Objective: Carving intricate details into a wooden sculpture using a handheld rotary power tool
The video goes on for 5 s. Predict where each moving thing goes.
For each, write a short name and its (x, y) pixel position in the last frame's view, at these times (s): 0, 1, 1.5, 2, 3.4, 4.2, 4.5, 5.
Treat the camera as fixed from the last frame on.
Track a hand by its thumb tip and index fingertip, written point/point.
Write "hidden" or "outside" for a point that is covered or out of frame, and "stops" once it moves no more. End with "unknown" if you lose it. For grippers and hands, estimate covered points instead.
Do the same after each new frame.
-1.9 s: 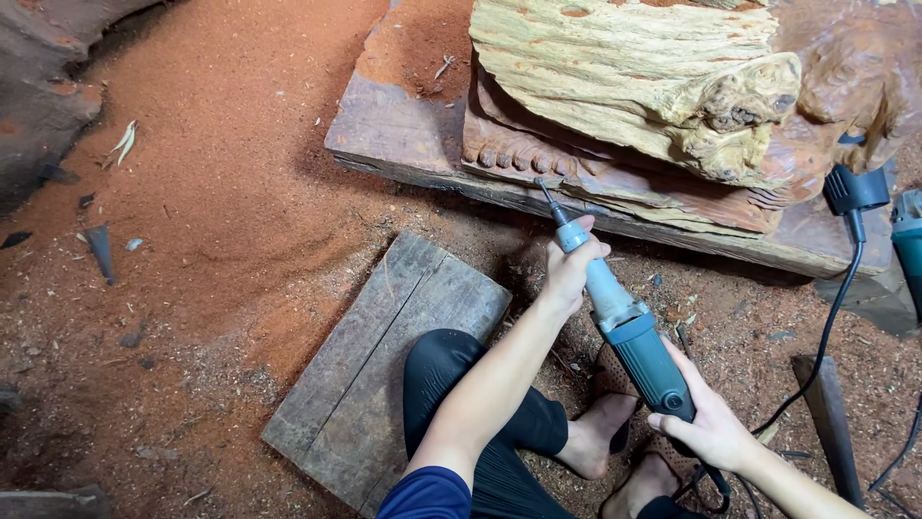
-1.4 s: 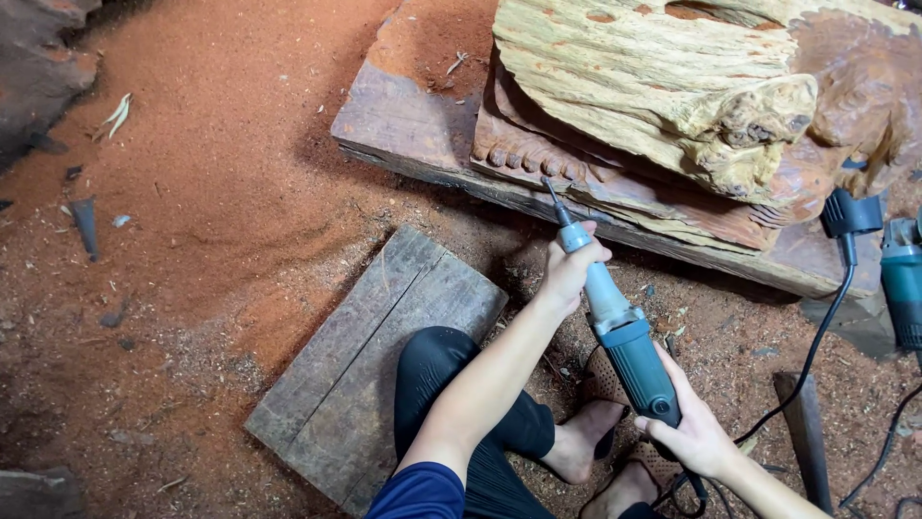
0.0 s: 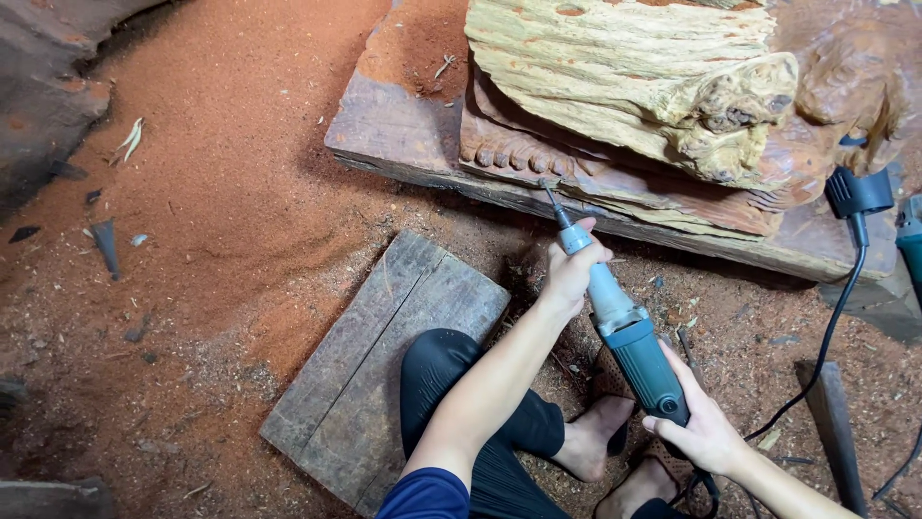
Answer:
teal and grey rotary die grinder: (625, 326) (635, 331) (636, 331) (637, 333) (634, 332) (636, 331) (641, 339) (643, 342)
left hand: (608, 254)/(596, 222) (622, 256)/(620, 228) (623, 256)/(622, 227) (625, 257)/(624, 224) (626, 258)/(618, 256) (628, 255)/(622, 253) (637, 262)/(634, 257) (645, 267)/(641, 259)
right hand: (648, 421)/(659, 340) (654, 424)/(666, 346) (654, 426)/(668, 348) (655, 426)/(669, 350) (650, 427)/(669, 349) (655, 429)/(671, 348) (650, 435)/(669, 358) (650, 441)/(668, 363)

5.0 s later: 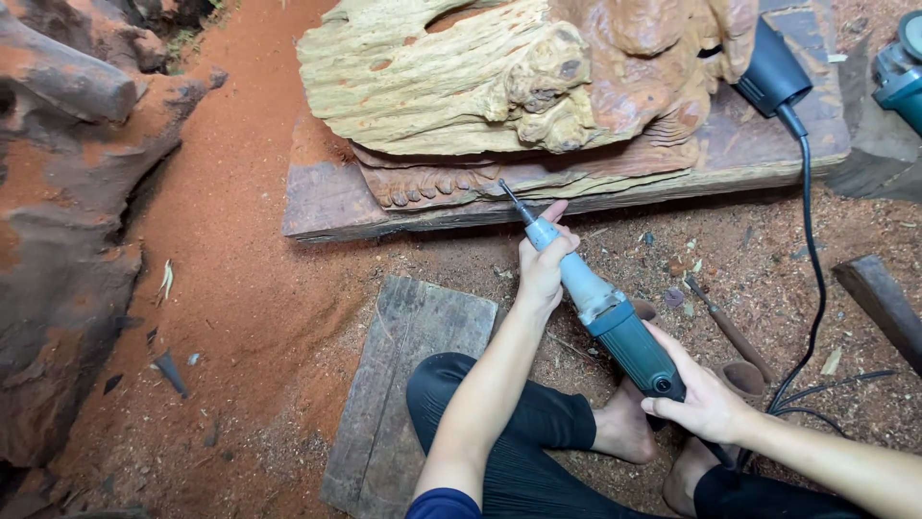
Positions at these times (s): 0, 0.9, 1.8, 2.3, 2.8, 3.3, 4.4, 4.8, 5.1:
teal and grey rotary die grinder: (605, 311) (666, 313) (557, 301) (504, 282) (515, 286) (529, 292) (543, 298) stops
left hand: (576, 240)/(572, 234) (647, 232)/(628, 231) (502, 245)/(510, 214) (456, 233)/(466, 207) (472, 235)/(472, 219) (485, 238)/(481, 231) (499, 243)/(490, 225) (494, 240)/(490, 245) (503, 238)/(496, 232)
right hand: (648, 406)/(646, 322) (695, 433)/(694, 362) (638, 400)/(619, 305) (572, 362)/(550, 280) (577, 368)/(564, 287) (587, 371)/(579, 293) (596, 376)/(594, 299) (585, 365)/(580, 293) (581, 363)/(585, 297)

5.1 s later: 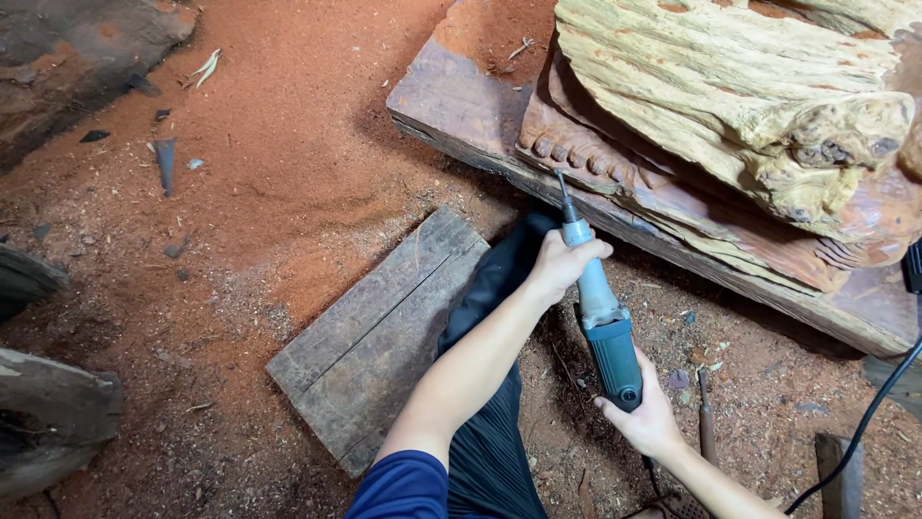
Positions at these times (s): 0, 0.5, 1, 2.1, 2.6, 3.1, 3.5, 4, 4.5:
teal and grey rotary die grinder: (605, 321) (597, 319) (602, 321) (614, 330) (628, 340) (626, 340) (614, 330) (615, 328) (611, 321)
left hand: (609, 250)/(598, 239) (601, 245)/(594, 230) (606, 250)/(598, 229) (621, 258)/(604, 248) (641, 266)/(624, 268) (637, 270)/(629, 267) (621, 260)/(617, 241) (623, 260)/(616, 245) (612, 248)/(601, 238)
right hand: (597, 401)/(633, 344) (591, 397)/(625, 338) (593, 400)/(625, 343) (603, 406)/(636, 352) (611, 413)/(647, 361) (610, 413)/(646, 360) (606, 406)/(641, 348) (605, 406)/(640, 351) (612, 401)/(641, 341)

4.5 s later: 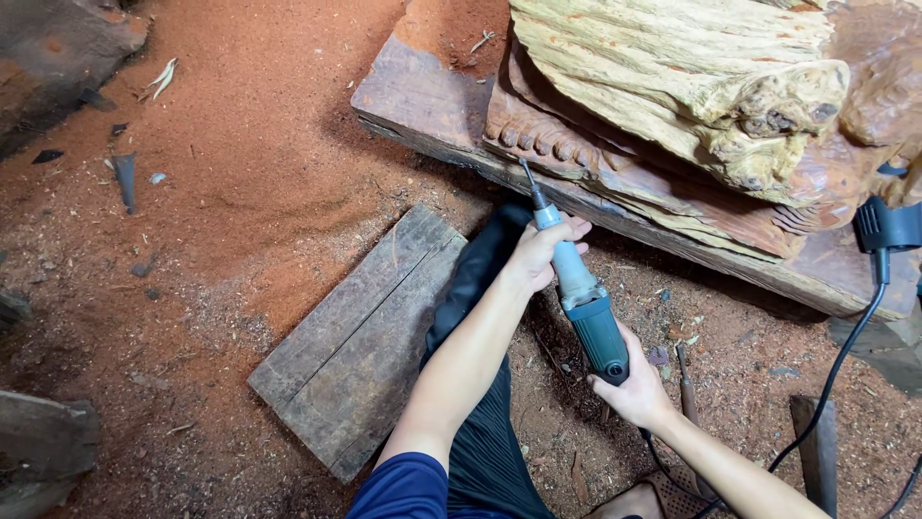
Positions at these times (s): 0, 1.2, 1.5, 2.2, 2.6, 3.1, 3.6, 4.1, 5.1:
teal and grey rotary die grinder: (585, 301) (648, 345) (648, 344) (655, 361) (656, 373) (675, 366) stops
left hand: (580, 230)/(569, 221) (649, 270)/(646, 268) (647, 269)/(643, 268) (669, 288)/(664, 284) (672, 304)/(672, 302) (709, 295)/(702, 293) (706, 292)/(705, 274) (714, 293)/(707, 257) (709, 288)/(705, 279)
right hand: (592, 380)/(615, 318) (645, 440)/(667, 373) (644, 438)/(669, 372) (634, 446)/(664, 385) (636, 452)/(665, 395) (644, 445)/(675, 396) (649, 445)/(682, 392) stops

